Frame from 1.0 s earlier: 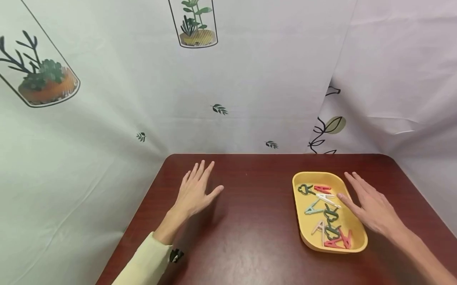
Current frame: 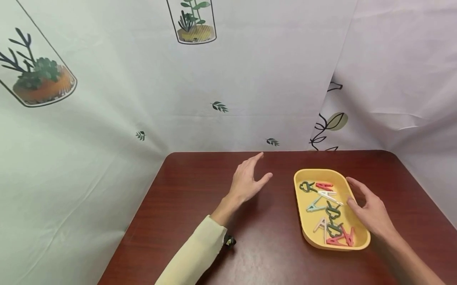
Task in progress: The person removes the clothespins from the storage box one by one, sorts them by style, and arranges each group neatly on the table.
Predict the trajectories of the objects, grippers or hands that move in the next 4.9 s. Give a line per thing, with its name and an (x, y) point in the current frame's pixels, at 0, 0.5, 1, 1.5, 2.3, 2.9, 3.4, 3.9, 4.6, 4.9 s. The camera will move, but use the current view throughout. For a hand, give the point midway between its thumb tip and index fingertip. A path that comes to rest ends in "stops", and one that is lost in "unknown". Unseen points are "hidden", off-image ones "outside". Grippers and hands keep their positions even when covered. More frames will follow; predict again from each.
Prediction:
mint green clothespin: (315, 207) (315, 207) (315, 207) (315, 207) (315, 207) (320, 202) (324, 198) (324, 197) (318, 181) (303, 178)
left hand: (265, 164) (285, 171) (301, 181) (314, 192) (322, 198) (318, 208) (325, 202) (329, 198) (319, 183) (303, 179)

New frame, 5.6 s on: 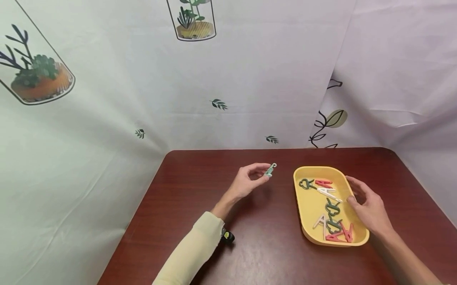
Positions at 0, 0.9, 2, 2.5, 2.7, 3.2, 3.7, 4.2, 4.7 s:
mint green clothespin: (271, 170) (241, 179) (232, 195) stops
left hand: (268, 174) (238, 182) (231, 198) (231, 201) (231, 200) (224, 184) (224, 192) (226, 198) (228, 199)

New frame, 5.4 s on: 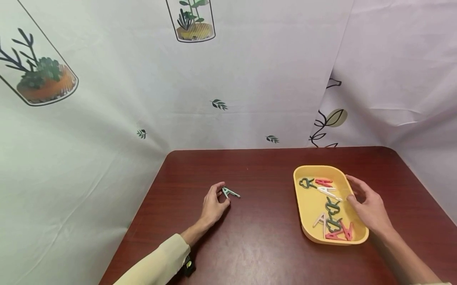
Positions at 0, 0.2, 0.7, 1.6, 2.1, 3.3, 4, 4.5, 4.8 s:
left hand: (223, 193) (222, 192) (221, 190) (221, 189) (222, 189) (233, 162) (280, 159) (309, 176) (322, 192)

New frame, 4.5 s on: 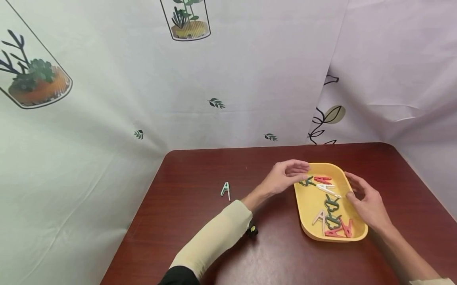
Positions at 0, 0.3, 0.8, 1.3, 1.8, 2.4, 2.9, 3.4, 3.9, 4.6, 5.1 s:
pale pink clothespin: (320, 219) (320, 219) (320, 219) (320, 219) (322, 221) (320, 221) (323, 221) (330, 216) (325, 211) (291, 189) (263, 183)
left hand: (308, 174) (321, 189) (327, 206) (329, 216) (328, 220) (325, 224) (326, 219) (333, 215) (327, 206) (293, 183) (264, 178)

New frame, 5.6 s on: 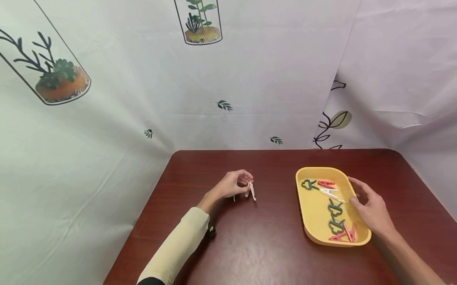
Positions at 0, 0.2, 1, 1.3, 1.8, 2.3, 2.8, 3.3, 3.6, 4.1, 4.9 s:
left hand: (249, 186) (247, 187) (245, 188) (245, 188) (245, 182) (249, 164) (262, 157) (283, 158) (295, 163) (313, 168) (326, 177)

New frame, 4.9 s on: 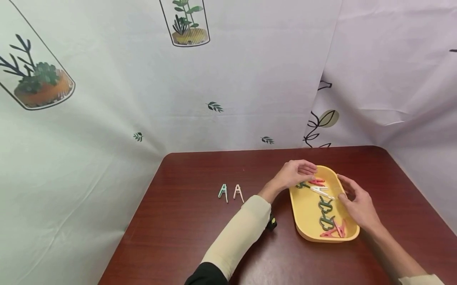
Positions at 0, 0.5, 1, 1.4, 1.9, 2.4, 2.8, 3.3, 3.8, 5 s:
white clothespin: (319, 190) (319, 190) (319, 190) (319, 190) (323, 193) (325, 191) (328, 191) (328, 189) (326, 183) (296, 165)
left hand: (316, 175) (320, 180) (323, 185) (321, 188) (322, 193) (325, 190) (328, 189) (328, 187) (324, 180) (292, 161)

